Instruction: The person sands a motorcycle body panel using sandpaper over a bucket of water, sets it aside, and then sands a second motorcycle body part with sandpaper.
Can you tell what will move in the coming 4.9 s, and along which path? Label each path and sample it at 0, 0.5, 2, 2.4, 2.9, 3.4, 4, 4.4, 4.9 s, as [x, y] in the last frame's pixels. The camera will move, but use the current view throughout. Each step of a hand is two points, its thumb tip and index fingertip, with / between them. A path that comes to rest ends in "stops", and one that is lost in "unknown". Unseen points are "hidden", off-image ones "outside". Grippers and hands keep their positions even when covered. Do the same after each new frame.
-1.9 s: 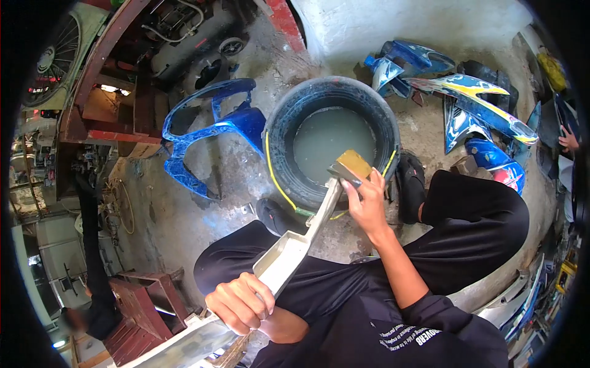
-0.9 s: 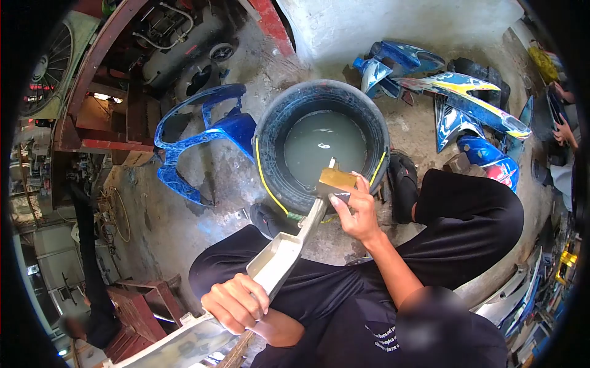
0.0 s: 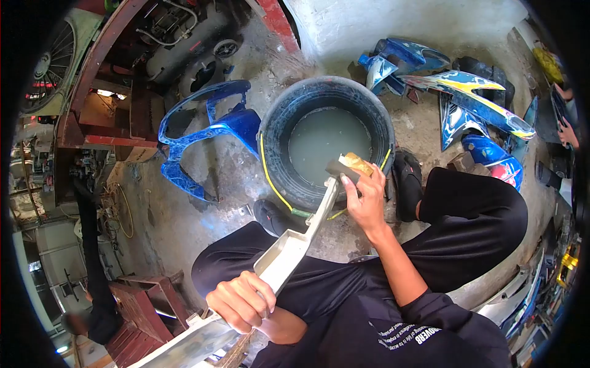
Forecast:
long white motorcycle body panel: [276, 279] [276, 277] [264, 278] [265, 278] [270, 278] [262, 282] [264, 282] [259, 278] [260, 276]
dark sandpaper with yellow sponge: [348, 168] [336, 187] [344, 183] [349, 173] [347, 182] [361, 164] [365, 160] [350, 165] [349, 169]
left hand: [232, 335]/[246, 326] [234, 330]/[245, 325] [215, 313]/[224, 316] [215, 312]/[224, 315] [219, 315]/[226, 316] [208, 318]/[218, 320] [209, 314]/[215, 320] [206, 310]/[214, 317] [204, 307]/[214, 313]
right hand: [344, 184]/[342, 174] [335, 199]/[334, 196] [344, 190]/[342, 177] [344, 188]/[344, 175] [345, 189]/[344, 179] [354, 175]/[355, 172] [358, 172]/[357, 166] [344, 182]/[341, 165] [348, 176]/[343, 165]

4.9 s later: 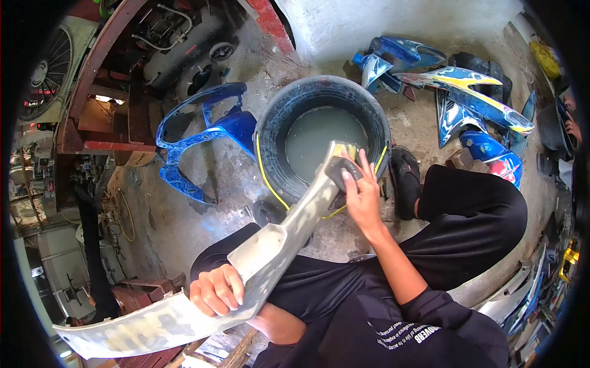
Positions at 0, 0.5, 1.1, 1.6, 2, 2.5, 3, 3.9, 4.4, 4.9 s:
long white motorcycle body panel: [257, 277] [250, 276] [254, 280] [261, 280] [264, 279] [258, 279] [256, 275] [288, 255] [309, 247] [309, 249]
dark sandpaper with yellow sponge: [344, 169] [355, 161] [342, 161] [361, 155] [356, 156] [330, 170] [344, 161] [360, 155] [359, 164] [342, 185]
left hand: [203, 308]/[213, 313] [200, 305]/[211, 312] [199, 311]/[209, 316] [207, 310]/[214, 316] [210, 309]/[217, 315] [208, 306]/[214, 315] [206, 303]/[214, 309] [222, 287]/[241, 289] [236, 277]/[258, 279] [241, 266]/[260, 275]
right hand: [343, 177]/[338, 165] [362, 171]/[357, 158] [343, 179]/[341, 164] [353, 173]/[352, 177] [351, 174]/[349, 176] [334, 186]/[332, 181] [339, 183]/[338, 171] [350, 177]/[347, 166] [355, 187]/[350, 191] [343, 204]/[337, 207]

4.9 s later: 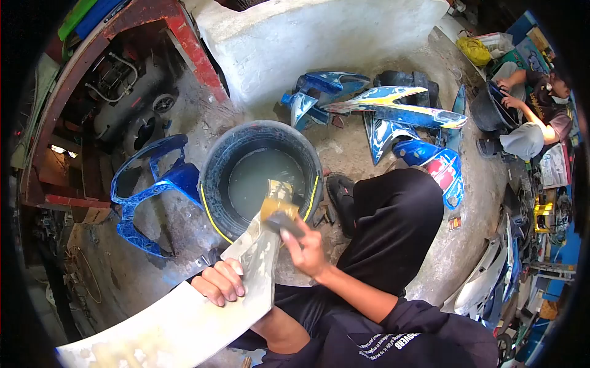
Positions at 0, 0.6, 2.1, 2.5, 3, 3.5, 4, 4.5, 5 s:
long white motorcycle body panel: [257, 273] [255, 270] [262, 272] [258, 275] [262, 276] [259, 273] [261, 272] [253, 280] [244, 289]
dark sandpaper with yellow sponge: [280, 216] [286, 202] [282, 215] [289, 204] [287, 185] [288, 199] [298, 197] [298, 191] [302, 186]
left hand: [202, 296]/[221, 303] [204, 296]/[224, 299] [212, 309]/[227, 307] [203, 315]/[219, 314] [207, 317]/[223, 315] [204, 315]/[223, 313] [207, 310]/[224, 309] [196, 318]/[215, 320] [188, 328]/[206, 331]
right hand: [283, 233]/[280, 237] [287, 222]/[284, 225] [288, 225]/[280, 208] [291, 220]/[286, 204] [290, 202]/[287, 202] [300, 207]/[296, 188] [301, 204]/[296, 194] [295, 209]/[294, 198] [299, 198]/[299, 194]

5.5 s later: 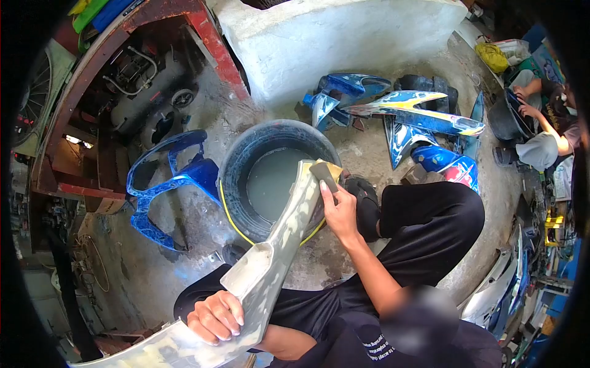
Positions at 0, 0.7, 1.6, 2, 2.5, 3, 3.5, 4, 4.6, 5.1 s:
long white motorcycle body panel: [258, 295] [255, 303] [268, 299] [267, 301] [268, 300] [270, 301] [277, 302] [282, 300] [244, 312] [229, 307]
dark sandpaper with yellow sponge: [326, 174] [331, 174] [330, 177] [330, 178] [328, 180] [324, 186] [323, 182] [334, 174] [325, 173] [329, 177]
left hand: [203, 339]/[217, 340] [203, 345]/[212, 348] [226, 355]/[232, 352] [224, 354]/[230, 353] [224, 353]/[231, 351] [227, 358]/[233, 355] [239, 356]/[240, 358] [245, 356]/[245, 359] [194, 358]/[207, 360] [167, 341]/[180, 345]
right hand: [324, 186]/[322, 184] [328, 185]/[327, 182] [330, 188]/[328, 185] [329, 191]/[328, 188] [328, 192]/[327, 192] [328, 196]/[326, 196] [326, 195]/[323, 197] [330, 193]/[329, 195] [326, 186]/[324, 189] [330, 191]/[330, 190]

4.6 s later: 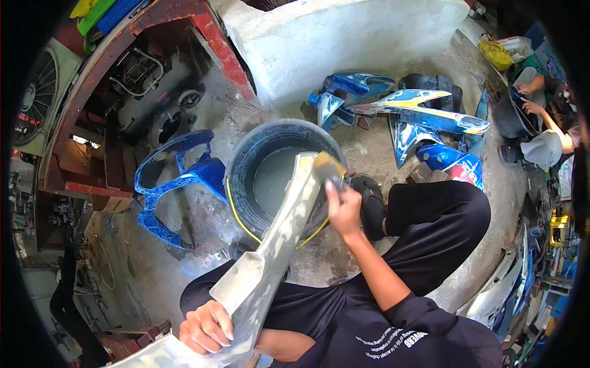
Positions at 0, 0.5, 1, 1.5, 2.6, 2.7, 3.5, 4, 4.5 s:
long white motorcycle body panel: [248, 305] [234, 301] [230, 300] [230, 298] [231, 299] [231, 299] [231, 298] [231, 298] [228, 306]
dark sandpaper with yellow sponge: [329, 170] [334, 175] [333, 175] [335, 181] [328, 186] [338, 178] [329, 184] [321, 188] [331, 178]
left hand: [198, 349]/[210, 353] [171, 333]/[184, 337] [167, 324]/[181, 337] [166, 327]/[179, 335] [167, 331]/[180, 338] [168, 330]/[180, 337] [166, 333]/[179, 336] stops
right hand: [330, 183]/[329, 186] [334, 187]/[334, 187] [334, 189]/[334, 190] [333, 195]/[331, 191] [332, 197]/[331, 197] [336, 191]/[337, 194] [334, 195]/[333, 193] [330, 195]/[329, 192] [334, 192]/[334, 192]

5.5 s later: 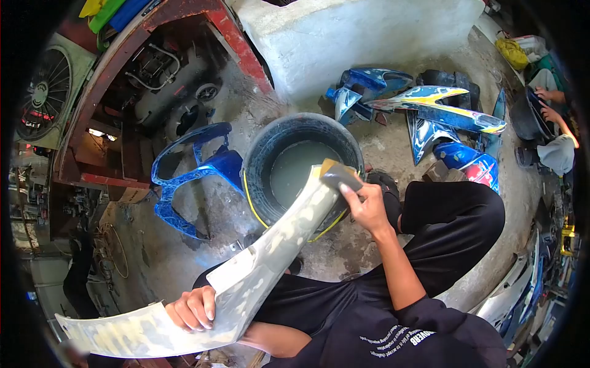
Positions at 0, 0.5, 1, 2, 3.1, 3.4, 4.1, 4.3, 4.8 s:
long white motorcycle body panel: [239, 294] [232, 295] [233, 293] [224, 288] [217, 273] [217, 272] [233, 262] [242, 258] [254, 260]
dark sandpaper with yellow sponge: [338, 175] [347, 171] [354, 167] [348, 173] [310, 211] [301, 210] [275, 231] [299, 202] [314, 191]
left hand: [174, 322]/[188, 329] [170, 323]/[180, 331] [163, 326]/[174, 331] [153, 307]/[167, 318] [156, 287]/[165, 300] [154, 287]/[164, 297] [180, 285]/[195, 286] [190, 277]/[205, 278] [191, 287]/[212, 282]
right hand: [343, 186]/[343, 185] [351, 183]/[348, 180] [351, 181]/[349, 175] [349, 189]/[348, 183] [318, 226]/[315, 216] [314, 227]/[306, 216] [289, 248]/[274, 232] [299, 225]/[292, 212] [313, 204]/[313, 203]

